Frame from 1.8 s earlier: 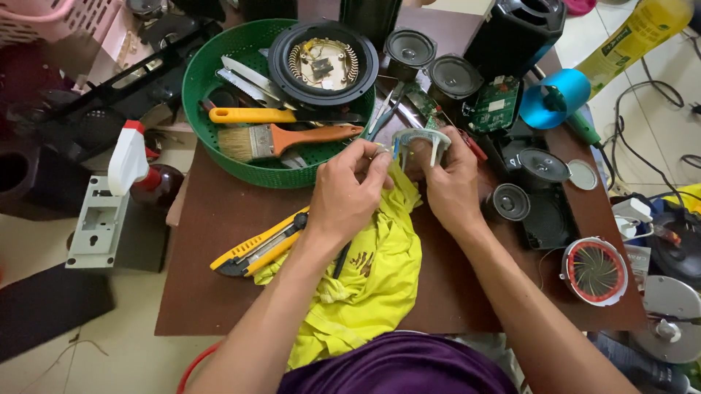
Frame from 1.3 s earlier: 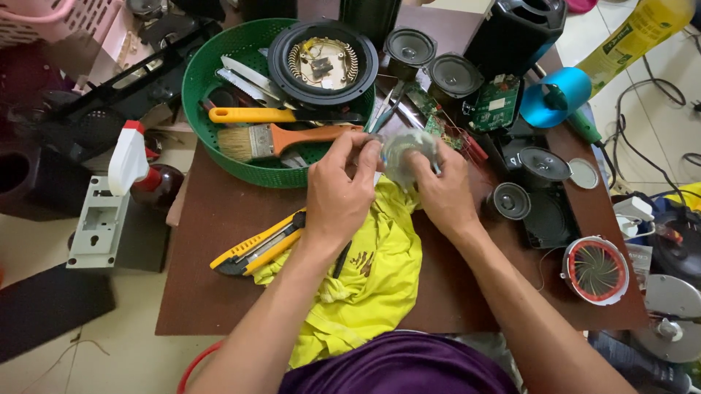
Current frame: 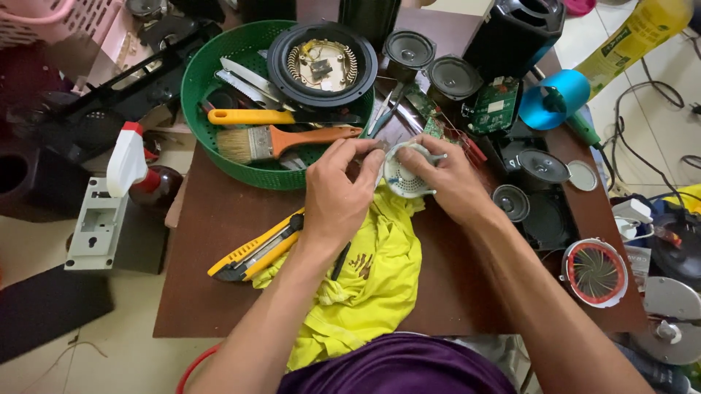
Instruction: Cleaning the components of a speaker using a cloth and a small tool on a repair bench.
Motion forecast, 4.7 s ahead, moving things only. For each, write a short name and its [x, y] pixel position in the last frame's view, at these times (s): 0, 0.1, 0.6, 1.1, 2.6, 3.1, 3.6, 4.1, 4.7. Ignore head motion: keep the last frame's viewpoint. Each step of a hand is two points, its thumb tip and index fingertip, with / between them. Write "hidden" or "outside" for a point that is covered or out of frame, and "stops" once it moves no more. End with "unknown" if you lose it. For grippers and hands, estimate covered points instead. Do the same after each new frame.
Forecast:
round grey speaker grille with posts: [410, 172] [410, 173] [408, 174] [410, 166] [414, 156] [424, 154] [436, 154] [461, 150] [425, 167]
flat grey nail file: hidden hidden hidden hidden [360, 204] [360, 204] [364, 177] [413, 155] [392, 141]
left hand: [380, 151]/[380, 146] [379, 152]/[379, 149] [378, 158]/[379, 154] [379, 152]/[379, 147] [291, 248]/[268, 233] [338, 227]/[321, 215] [354, 213]/[349, 201] [405, 190]/[386, 188] [381, 171]/[384, 203]
right hand: [394, 154]/[396, 157] [397, 154]/[397, 160] [392, 156]/[393, 164] [405, 152]/[406, 147] [418, 159]/[432, 150] [428, 162]/[434, 144] [446, 148]/[449, 149] [474, 146]/[471, 147] [414, 172]/[436, 156]

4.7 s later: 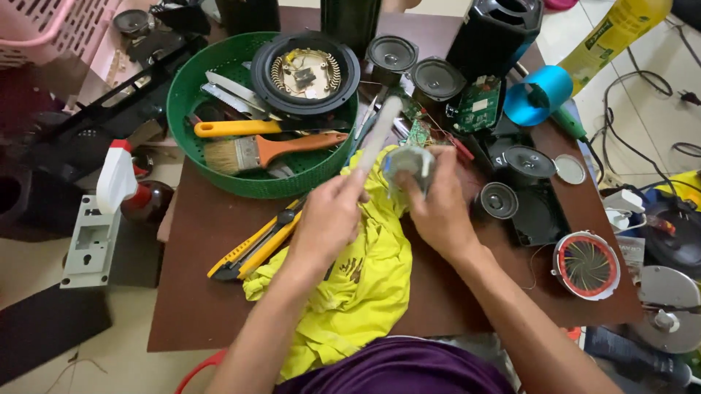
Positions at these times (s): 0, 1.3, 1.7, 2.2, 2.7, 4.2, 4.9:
round grey speaker grille with posts: [411, 169] [399, 178] stops
flat grey nail file: [373, 144] [373, 183] [375, 174] [375, 188] [371, 176] [362, 175] [377, 175]
left hand: [364, 175]/[370, 206] [354, 217]/[362, 182] [371, 207]/[372, 179] [376, 235]/[370, 195] [372, 213]/[368, 184] [362, 198]/[361, 179] [371, 217]/[373, 188]
right hand: [400, 174]/[421, 157] [379, 190]/[394, 164] [388, 183]/[391, 167] [389, 182]/[393, 167] [389, 183]/[393, 170] [388, 184]/[395, 167] [388, 181]/[397, 163]

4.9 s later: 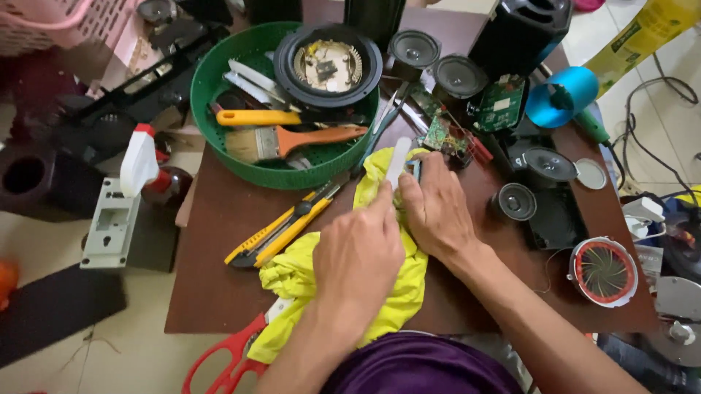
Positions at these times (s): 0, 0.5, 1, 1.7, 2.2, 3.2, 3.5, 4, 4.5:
round grey speaker grille with posts: [415, 170] [407, 178] [403, 180] [403, 179] [406, 180] [410, 177] stops
flat grey nail file: [394, 171] [374, 168] [371, 166] [382, 173] [382, 165] [386, 159] stops
left hand: [387, 212]/[389, 184] [371, 201]/[367, 167] [369, 198]/[365, 171] [382, 213]/[377, 185] [383, 204]/[381, 177] [393, 198]/[389, 170] stops
right hand: [405, 177]/[413, 160] [384, 190]/[412, 140] [382, 200]/[407, 150] [385, 201]/[408, 150] [385, 200]/[409, 146] [396, 194]/[418, 148] stops

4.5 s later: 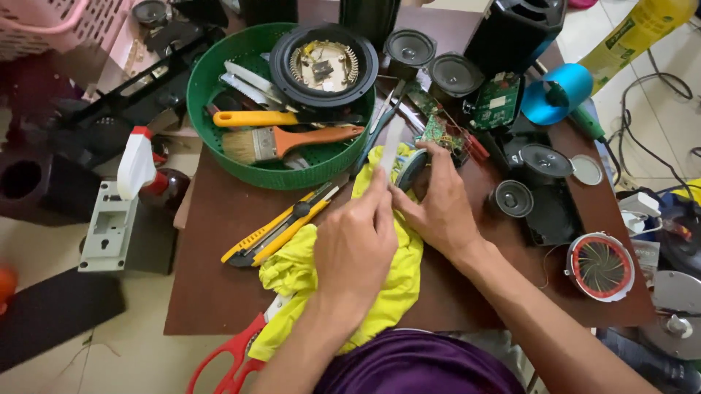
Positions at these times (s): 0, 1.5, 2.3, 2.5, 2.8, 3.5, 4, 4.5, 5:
flat grey nail file: [389, 153] [382, 156] [384, 166] [384, 168] [379, 173] [370, 163] [379, 172] [373, 156] [375, 158]
left hand: [389, 197]/[383, 168] [390, 201]/[389, 176] [379, 207]/[378, 179] [378, 210]/[378, 181] [371, 207]/[372, 204] [362, 191]/[360, 185] [374, 209]/[371, 203] [371, 184]/[369, 170] [373, 200]/[373, 175]
right hand: [393, 190]/[419, 145] [390, 189]/[414, 144] [385, 192]/[411, 144] [384, 191]/[408, 143] [385, 196]/[405, 147] [382, 199]/[404, 143] [384, 201]/[404, 143] [382, 196]/[406, 141] [382, 193]/[408, 138]

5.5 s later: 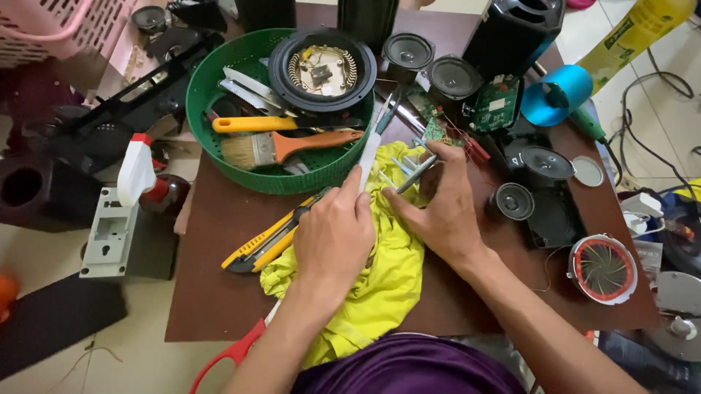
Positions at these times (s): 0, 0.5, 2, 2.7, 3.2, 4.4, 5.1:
round grey speaker grille with posts: [415, 174] [414, 165] [391, 163] [402, 150] stops
flat grey nail file: [367, 165] [365, 163] [374, 191] [374, 169] [381, 168] [375, 170] [374, 156]
left hand: [364, 199]/[359, 169] [359, 187]/[354, 163] [369, 228]/[372, 201] [368, 199]/[372, 173] [372, 198]/[376, 172] [355, 219]/[360, 182] [359, 203]/[363, 168]
right hand: [389, 192]/[434, 140] [389, 188]/[436, 137] [399, 207]/[389, 130] [381, 182]/[424, 126] [380, 186]/[424, 134] [380, 176]/[421, 126] [383, 169]/[419, 122]

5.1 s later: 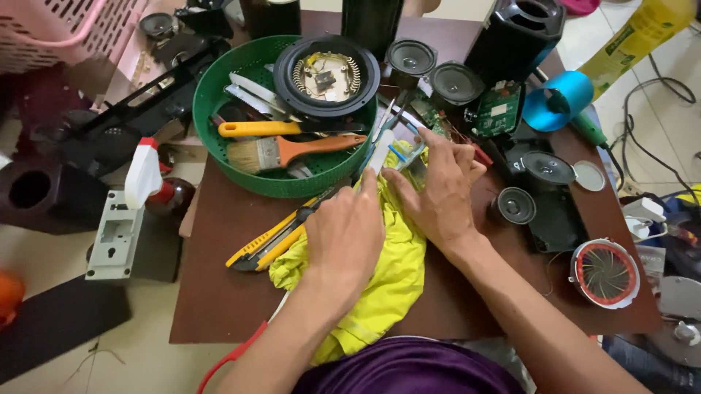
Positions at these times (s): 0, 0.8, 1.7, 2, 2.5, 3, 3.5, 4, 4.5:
round grey speaker grille with posts: [409, 151] [459, 152] [466, 162] [455, 176] [472, 162] stops
flat grey nail file: [378, 159] [390, 175] [414, 264] stops
yellow cloth: [379, 277] [379, 277] [379, 277] [379, 277] [379, 271] [353, 279] [342, 321] stops
small black screwdriver: hidden hidden [362, 216] [362, 186] [392, 211] [339, 230] [364, 201] [385, 175] [402, 217]
silver razor blade: hidden [420, 169] [420, 169] [420, 169] [413, 168] [402, 188] stops
left hand: [363, 206]/[366, 171] [391, 213]/[364, 171] [362, 231]/[351, 221] [350, 204]/[349, 200] [371, 235]/[370, 222] [341, 250]/[309, 256] [378, 274]/[371, 276] [388, 184]/[373, 194] [388, 232]/[385, 220]
right hand: [386, 172]/[421, 126] [463, 153]/[476, 128] [441, 172]/[502, 131] [435, 185]/[479, 138] [416, 186]/[411, 171] [402, 194]/[412, 175] [423, 185]/[425, 176] [397, 192]/[403, 176] [435, 181]/[465, 174]

